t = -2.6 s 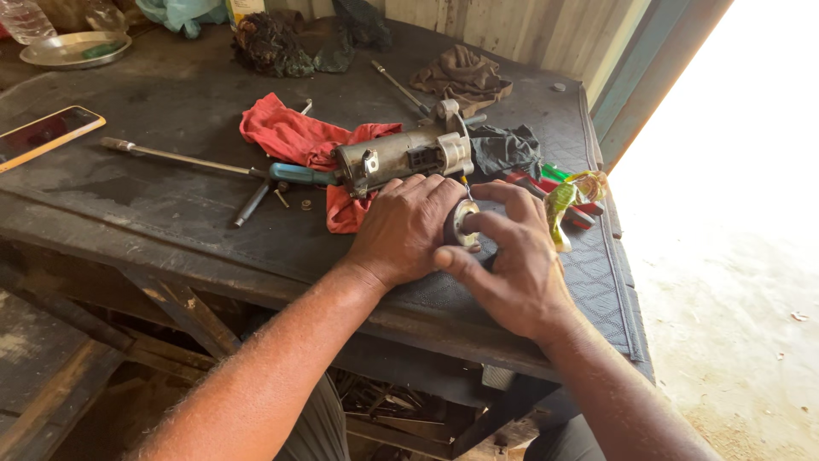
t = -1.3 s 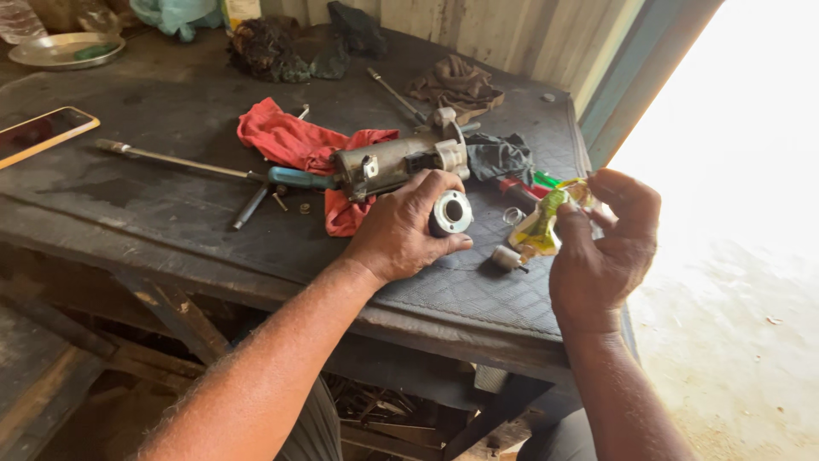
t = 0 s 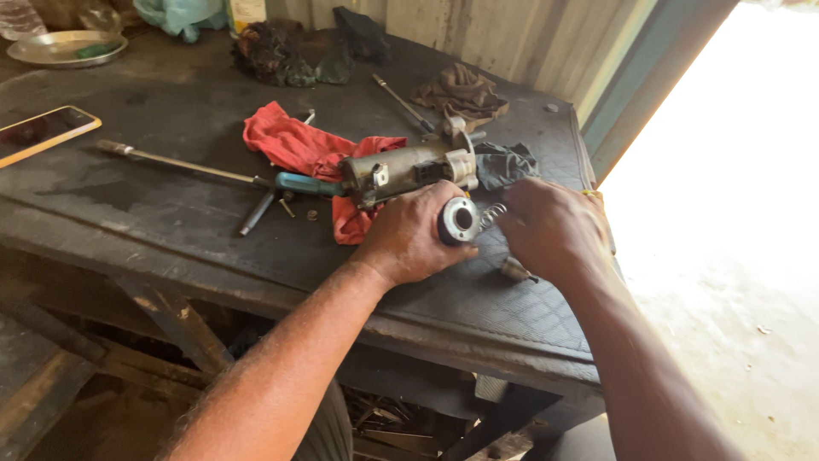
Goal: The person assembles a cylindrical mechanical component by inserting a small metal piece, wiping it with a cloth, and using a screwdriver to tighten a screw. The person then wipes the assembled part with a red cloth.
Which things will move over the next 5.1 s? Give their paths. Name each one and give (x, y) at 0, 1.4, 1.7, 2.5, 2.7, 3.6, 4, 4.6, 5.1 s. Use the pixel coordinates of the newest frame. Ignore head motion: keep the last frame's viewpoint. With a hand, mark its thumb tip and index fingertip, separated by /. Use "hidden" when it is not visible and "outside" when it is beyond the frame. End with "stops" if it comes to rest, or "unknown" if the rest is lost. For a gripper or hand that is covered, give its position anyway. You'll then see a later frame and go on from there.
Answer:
cylindrical metal solenoid housing: (456, 220) (460, 225) (456, 224) (458, 224) (458, 225) (463, 226) (467, 225) (475, 229) (475, 229)
small metal plunger: (516, 270) (516, 270) (516, 270) (516, 270) (517, 268) (523, 261) (517, 176) (480, 195) (469, 195)
small coil spring: (490, 216) (496, 185) (468, 217) (468, 219) (465, 223) hidden hidden hidden hidden
left hand: (476, 250)/(461, 203) (480, 256)/(464, 209) (480, 258)/(461, 209) (482, 254)/(463, 205) (480, 255)/(467, 202) (481, 251)/(462, 204) (485, 220)/(463, 185) (481, 213)/(468, 187) (476, 206)/(463, 182)
right hand: (497, 218)/(508, 200) (501, 190)/(504, 173) (478, 224)/(481, 207) (481, 217)/(485, 191) (468, 222)/(482, 185) (504, 271)/(506, 229) (521, 167)/(549, 113) (507, 186)/(536, 143) (543, 282)/(530, 250)

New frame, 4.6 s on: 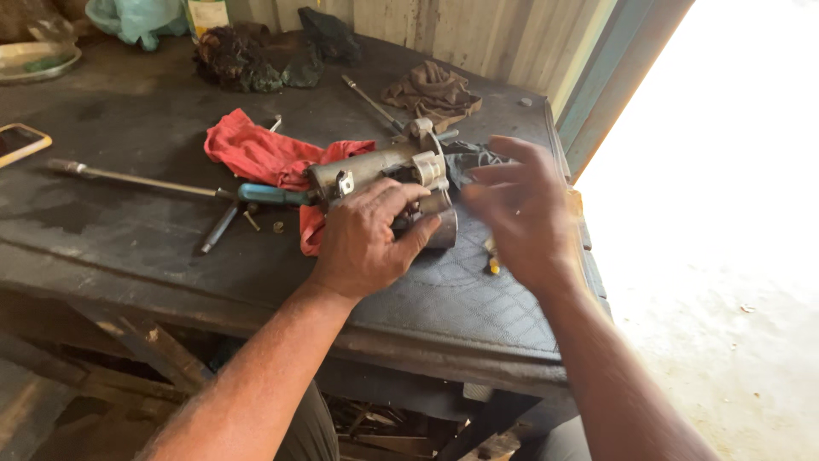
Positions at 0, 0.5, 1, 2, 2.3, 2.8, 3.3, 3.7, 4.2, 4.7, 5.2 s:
small metal plunger: (433, 202) (425, 202) (423, 202) (439, 216) (440, 218) (444, 220) (453, 230) (455, 230) (444, 236) (440, 232) (436, 230)
left hand: (441, 219)/(427, 192) (435, 211)/(422, 187) (432, 216)/(419, 193) (443, 233)/(430, 207) (444, 234)/(429, 208) (448, 234)/(431, 212) (451, 243)/(442, 219) (436, 222)/(425, 223) (431, 216)/(418, 224) (427, 212)/(416, 212) (427, 209)/(420, 208)
right hand: (466, 190)/(494, 143) (512, 283)/(498, 251) (507, 295)/(495, 268) (491, 254)/(460, 216) (487, 254)/(459, 221) (466, 249)/(465, 216) (448, 249)/(478, 181) (454, 248)/(475, 202) (445, 255)/(447, 221) (452, 268)/(445, 212) (468, 265)/(446, 215)

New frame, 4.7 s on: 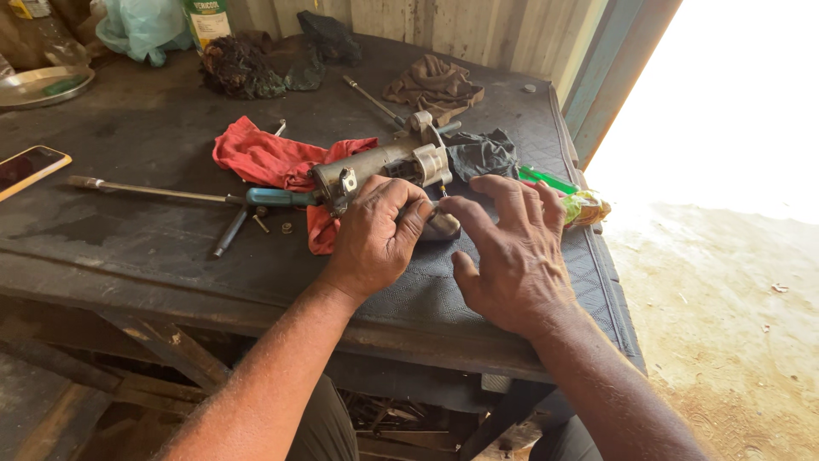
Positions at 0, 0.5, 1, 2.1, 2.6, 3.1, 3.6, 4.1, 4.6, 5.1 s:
small metal plunger: (443, 223) (438, 221) (438, 220) (455, 231) (459, 234) (443, 221) (440, 219) (441, 218) (443, 224) (442, 230)
left hand: (430, 203)/(420, 204) (429, 200)/(423, 200) (430, 200)/(427, 196) (443, 218)/(443, 210) (445, 219)/(439, 215) (433, 204)/(423, 206) (431, 201)/(421, 205) (429, 202)/(421, 204) (435, 206)/(425, 204) (441, 215)/(441, 210)
right hand: (459, 259)/(449, 202) (476, 255)/(450, 206) (442, 254)/(463, 206) (445, 250)/(461, 219) (453, 248)/(465, 224) (462, 254)/(454, 201) (483, 244)/(457, 216) (470, 250)/(448, 194) (463, 263)/(451, 211) (436, 253)/(450, 225)

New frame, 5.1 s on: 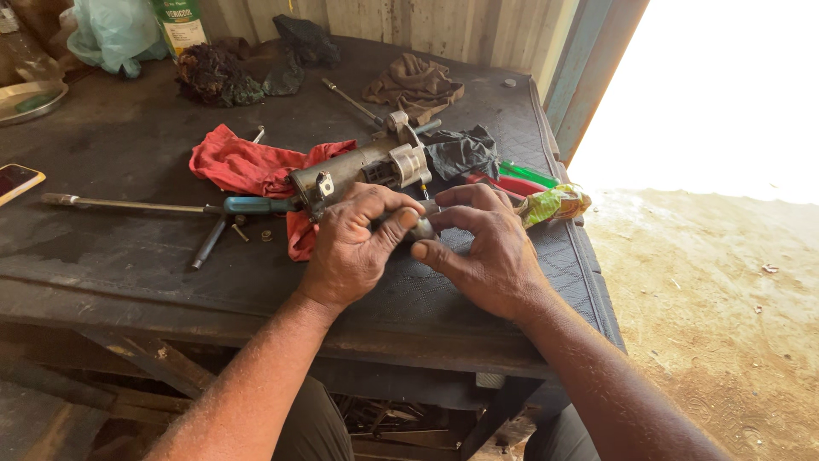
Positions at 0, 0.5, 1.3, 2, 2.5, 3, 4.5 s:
small metal plunger: (421, 229) (424, 248) (429, 276) hidden hidden (440, 268) (437, 262)
yellow-green grease packet: (552, 205) (552, 205) (552, 205) (552, 205) (552, 205) (552, 205) (537, 120)
left hand: (418, 215)/(418, 210) (430, 234)/(435, 220) (422, 231)/(414, 229) (425, 232)/(415, 226) (425, 231)/(417, 228) (425, 233)/(417, 229) (418, 219)/(409, 217)
right hand: (416, 253)/(430, 224) (417, 254)/(421, 236) (420, 266)/(429, 248) (426, 253)/(443, 240) (422, 260)/(434, 246) (436, 253)/(442, 246) (556, 146)/(583, 77)

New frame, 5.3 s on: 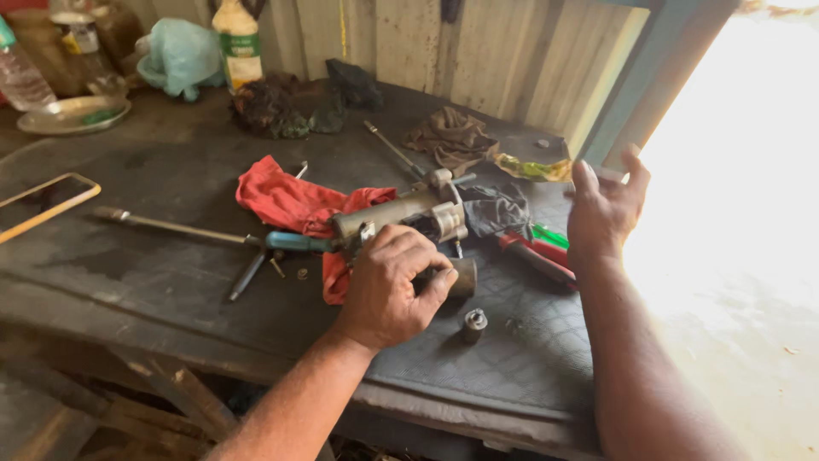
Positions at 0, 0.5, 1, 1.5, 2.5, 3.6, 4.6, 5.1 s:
yellow-green grease packet: (532, 166) (501, 161) stops
dark grey cloth: (494, 209) (493, 196) (485, 136) (481, 158) (500, 185) (460, 156) (529, 151) (516, 178)
left hand: (451, 273)/(443, 269) (457, 281)/(447, 274) (474, 174)/(450, 117) (473, 137)/(471, 140) (492, 172)/(503, 175) (456, 146)/(473, 146) (483, 173)/(517, 183) (472, 190)/(448, 158)
right hand: (580, 161)/(621, 147) (488, 211)/(498, 198) (531, 133)/(509, 130) (558, 149)/(455, 156) (489, 190)/(550, 111) (451, 231)/(441, 197) (529, 156)/(522, 158) (515, 187)/(515, 189)

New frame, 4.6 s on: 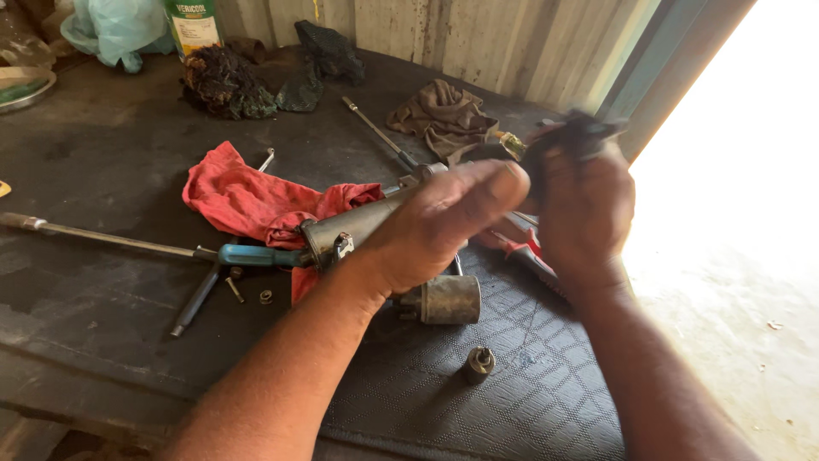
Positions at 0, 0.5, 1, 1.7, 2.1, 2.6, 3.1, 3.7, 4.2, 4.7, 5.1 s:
cylindrical metal solenoid housing: (448, 300) (448, 300) (448, 300) (473, 321) (448, 317) (425, 295) (437, 301) (433, 304) (430, 303) stops
small metal plunger: (479, 365) (479, 365) (479, 365) (479, 365) (479, 365) (479, 365) (479, 367) (515, 309) (445, 268) stops
small coil spring: hidden hidden hidden hidden (446, 304) (428, 272) (451, 273) (454, 276) hidden hidden hidden
dark grey cloth: (563, 147) (536, 177) (490, 231) stops
left hand: (500, 178)/(533, 180) (476, 188)/(445, 147) (488, 328)/(488, 261) (448, 305)/(472, 266) (465, 349)/(432, 236) (452, 315)/(425, 264) (466, 316)/(434, 259) (463, 319)/(435, 260) (465, 318)/(432, 255) stops
right hand: (547, 145)/(537, 147) (525, 181)/(523, 181) (524, 198)/(529, 169) (514, 192)/(524, 160) (517, 183)/(523, 142) (536, 213)/(532, 170) (494, 355)/(490, 330) (530, 282)/(547, 250) (464, 228)/(487, 183) (465, 239)/(487, 199) (460, 239)/(482, 209)

